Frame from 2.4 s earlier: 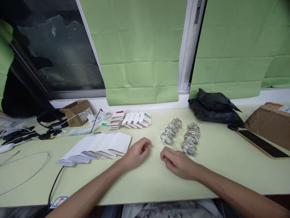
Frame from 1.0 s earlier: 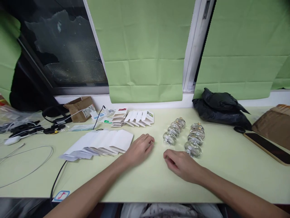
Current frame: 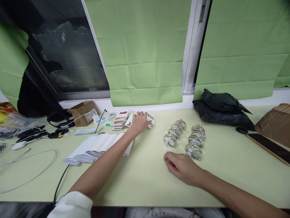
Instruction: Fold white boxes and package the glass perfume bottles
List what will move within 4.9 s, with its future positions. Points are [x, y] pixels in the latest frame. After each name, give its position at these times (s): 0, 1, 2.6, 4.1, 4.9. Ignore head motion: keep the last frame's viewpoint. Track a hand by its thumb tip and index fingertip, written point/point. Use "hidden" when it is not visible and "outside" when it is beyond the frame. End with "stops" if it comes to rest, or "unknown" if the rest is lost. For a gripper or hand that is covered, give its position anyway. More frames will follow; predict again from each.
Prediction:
white box with green flower picture: [150, 119] [154, 117] [148, 149] [154, 150] [154, 150]
left hand: [150, 121]/[146, 115] [158, 120]/[152, 112] [148, 144]/[146, 134] [150, 160]/[154, 147] [144, 159]/[154, 150]
right hand: [170, 162]/[167, 163] [169, 162]/[166, 162] [158, 160]/[155, 144] [165, 158]/[158, 151] [163, 158]/[158, 153]

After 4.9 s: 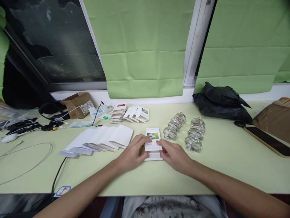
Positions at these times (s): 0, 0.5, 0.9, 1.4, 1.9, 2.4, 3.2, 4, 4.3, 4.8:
white box with green flower picture: [153, 142] [154, 140] [152, 139] [152, 138] [152, 137] [153, 138] [153, 138] [153, 138] [153, 138] [153, 134]
left hand: [144, 151]/[153, 143] [150, 160]/[154, 141] [151, 157]/[154, 141] [150, 152]/[153, 140] [149, 150]/[154, 140] [150, 152]/[155, 140] [150, 149]/[156, 141] [148, 142]/[148, 133] [151, 143]/[146, 132] [153, 147]/[145, 127]
right hand: [162, 150]/[157, 145] [165, 150]/[161, 147] [163, 154]/[157, 154] [163, 151]/[157, 151] [162, 148]/[159, 143] [161, 149]/[156, 144] [160, 147]/[157, 146] [161, 146]/[161, 138] [161, 145]/[159, 142] [161, 146]/[160, 137]

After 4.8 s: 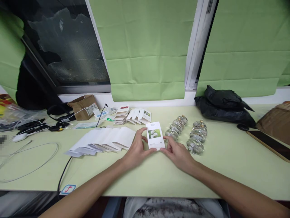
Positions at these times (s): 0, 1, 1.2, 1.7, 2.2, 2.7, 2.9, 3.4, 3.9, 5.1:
white box with green flower picture: [155, 136] [154, 137] [154, 137] [154, 137] [154, 137] [155, 139] [155, 142] [155, 146] [156, 145] [155, 141]
left hand: [155, 149]/[147, 129] [153, 144]/[149, 133] [154, 146]/[148, 131] [153, 144]/[147, 130] [151, 141]/[147, 127] [147, 139]/[151, 132] [147, 140]/[151, 133] [144, 149]/[151, 147] [150, 149]/[151, 140] [148, 141]/[144, 139]
right hand: [163, 148]/[162, 139] [164, 145]/[161, 138] [164, 145]/[161, 136] [164, 145]/[161, 134] [164, 145]/[161, 132] [166, 142]/[162, 130] [167, 143]/[161, 135] [168, 149]/[162, 148] [164, 147]/[158, 139] [167, 143]/[163, 140]

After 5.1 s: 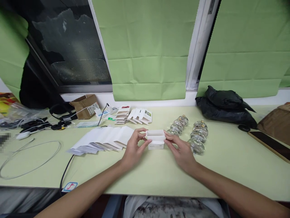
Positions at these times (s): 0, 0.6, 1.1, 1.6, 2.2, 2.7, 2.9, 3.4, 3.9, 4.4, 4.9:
white box with green flower picture: [156, 140] [157, 136] [155, 137] [156, 137] [159, 125] stops
white box with green flower picture: [148, 115] [148, 115] [148, 115] [148, 115] [148, 115] [148, 115] [148, 115] [148, 115] [149, 114] [143, 101] [152, 148]
left hand: [149, 140]/[145, 138] [150, 138]/[149, 128] [155, 143]/[145, 123] [154, 142]/[150, 132] [156, 129]/[154, 123] [153, 132]/[153, 120] [145, 116]/[148, 111] [151, 115]/[147, 112] [150, 113]/[148, 109] [143, 97]/[135, 93] [148, 139]/[145, 134]
right hand: [167, 142]/[164, 139] [167, 140]/[165, 128] [169, 139]/[166, 128] [168, 143]/[167, 140] [163, 154]/[160, 153] [163, 154]/[160, 153] [163, 154]/[160, 153] [163, 154]/[160, 151] [163, 154]/[159, 151] [164, 152]/[160, 145] [162, 161]/[157, 148]

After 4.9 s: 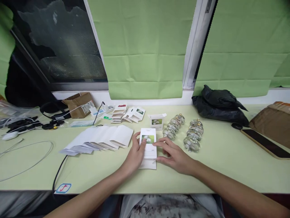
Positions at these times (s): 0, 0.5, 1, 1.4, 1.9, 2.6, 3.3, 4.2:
white box with green flower picture: [148, 147] [152, 144] [152, 144] [152, 144] [154, 144] [152, 141] [152, 140] [150, 143]
left hand: [145, 138]/[142, 133] [144, 147]/[152, 141] [146, 158]/[153, 143] [144, 153]/[153, 144] [149, 155]/[157, 146] [149, 156]/[153, 145] [148, 154]/[154, 145] [146, 144]/[142, 134]
right hand: [159, 160]/[153, 147] [161, 155]/[154, 145] [160, 154]/[154, 145] [159, 154]/[153, 147] [164, 152]/[155, 147] [162, 153]/[159, 153] [161, 151]/[156, 146] [159, 153]/[155, 151]

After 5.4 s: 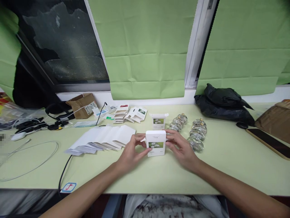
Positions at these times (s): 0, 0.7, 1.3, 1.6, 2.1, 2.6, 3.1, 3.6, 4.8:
white box with green flower picture: [156, 144] [155, 146] [155, 143] [155, 145] [155, 145] [155, 145] [156, 143] [156, 130] [157, 130]
left hand: [149, 149]/[144, 140] [146, 147]/[146, 143] [145, 144]/[147, 137] [142, 145]/[148, 144] [146, 149]/[148, 143] [148, 146]/[151, 145] [153, 153]/[146, 131] [155, 133]/[152, 126] [136, 137]/[129, 123]
right hand: [168, 143]/[163, 140] [167, 143]/[164, 143] [168, 143]/[163, 138] [171, 145]/[163, 146] [164, 151]/[159, 142] [163, 146]/[159, 145] [165, 147]/[160, 136] [172, 141]/[171, 130] [168, 146]/[166, 138]

